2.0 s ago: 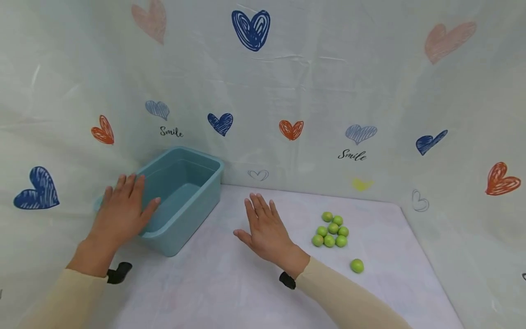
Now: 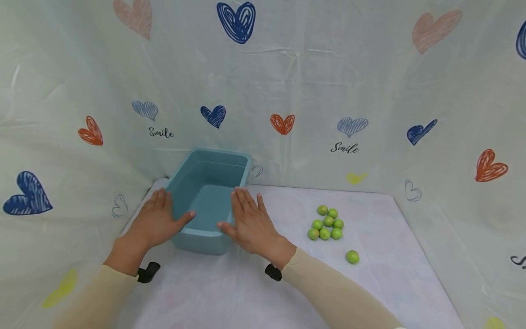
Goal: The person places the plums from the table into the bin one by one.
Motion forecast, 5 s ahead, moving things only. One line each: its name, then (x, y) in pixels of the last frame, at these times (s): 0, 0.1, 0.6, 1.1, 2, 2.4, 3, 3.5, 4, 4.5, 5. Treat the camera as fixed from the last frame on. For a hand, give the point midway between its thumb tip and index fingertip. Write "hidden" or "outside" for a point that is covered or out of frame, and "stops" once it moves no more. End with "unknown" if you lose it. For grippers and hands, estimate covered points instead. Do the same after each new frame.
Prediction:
blue plastic bin: (207, 199) (211, 199) (234, 204) (251, 213) (263, 238) (262, 242) stops
left hand: (174, 205) (180, 207) (209, 214) (220, 217) (230, 230) (231, 239) (230, 244) (224, 226) stops
right hand: (223, 210) (225, 210) (250, 215) (278, 225) (301, 253) (297, 259) (295, 241) (297, 239) (353, 236) (355, 255) (357, 251)

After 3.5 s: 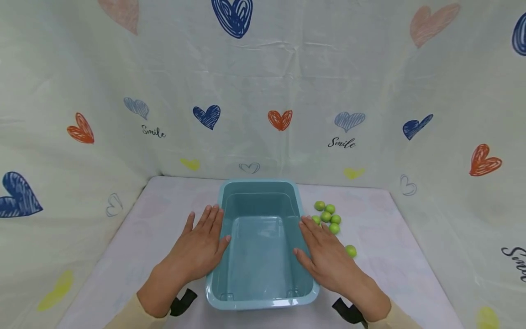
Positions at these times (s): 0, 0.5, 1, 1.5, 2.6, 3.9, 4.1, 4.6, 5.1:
green plum: (350, 251) (350, 251) (349, 251) (352, 246) (340, 207) (262, 223) (260, 224) (259, 226) (258, 230)
right hand: (296, 239) (351, 233) (353, 252) (355, 248) (345, 210) (264, 223) (261, 226) stops

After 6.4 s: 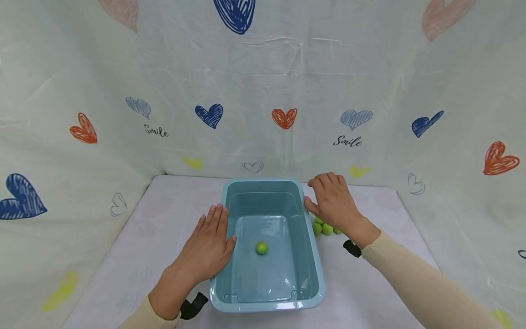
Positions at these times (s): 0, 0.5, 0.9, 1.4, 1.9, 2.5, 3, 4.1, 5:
green plum: (339, 228) (339, 228) (339, 228) (339, 228) (340, 227) (347, 215) (335, 201) (272, 209) (271, 211)
right hand: (308, 193) (343, 217) (344, 230) (341, 232) (343, 230) (350, 218) (340, 204) (275, 210) (274, 211)

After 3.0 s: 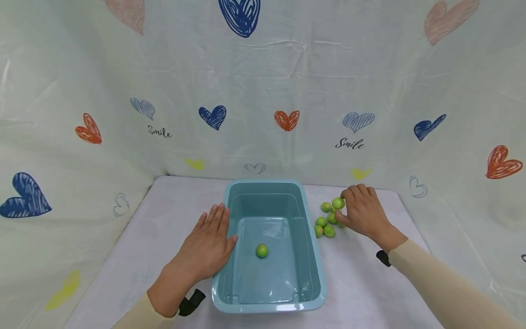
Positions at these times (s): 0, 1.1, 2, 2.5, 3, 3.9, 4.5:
green plum: (338, 203) (276, 210) (276, 211) (274, 229) stops
right hand: (342, 206) (277, 211) (276, 212) (276, 212) (290, 198) (346, 217) (344, 224)

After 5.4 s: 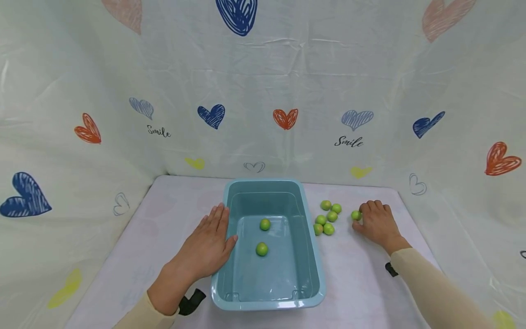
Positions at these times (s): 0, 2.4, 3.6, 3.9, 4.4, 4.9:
green plum: (356, 216) (304, 187) (279, 211) (279, 211) (267, 238) (267, 238)
right hand: (360, 220) (308, 189) (282, 213) (282, 213) (282, 212) (285, 208)

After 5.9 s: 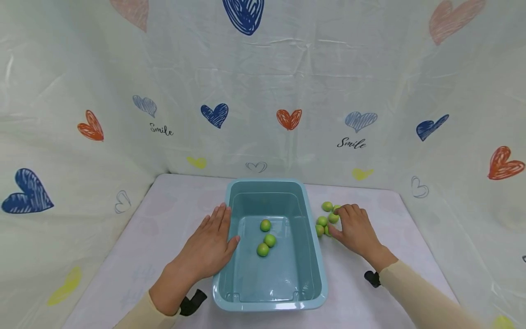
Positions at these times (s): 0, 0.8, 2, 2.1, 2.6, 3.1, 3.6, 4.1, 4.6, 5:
green plum: (329, 230) (329, 230) (332, 230) (332, 230) (334, 223) (332, 204) (307, 192) (274, 207) (265, 215) (247, 231)
right hand: (333, 222) (329, 233) (335, 234) (335, 233) (338, 226) (337, 207) (310, 195) (275, 209) (266, 219) (264, 216)

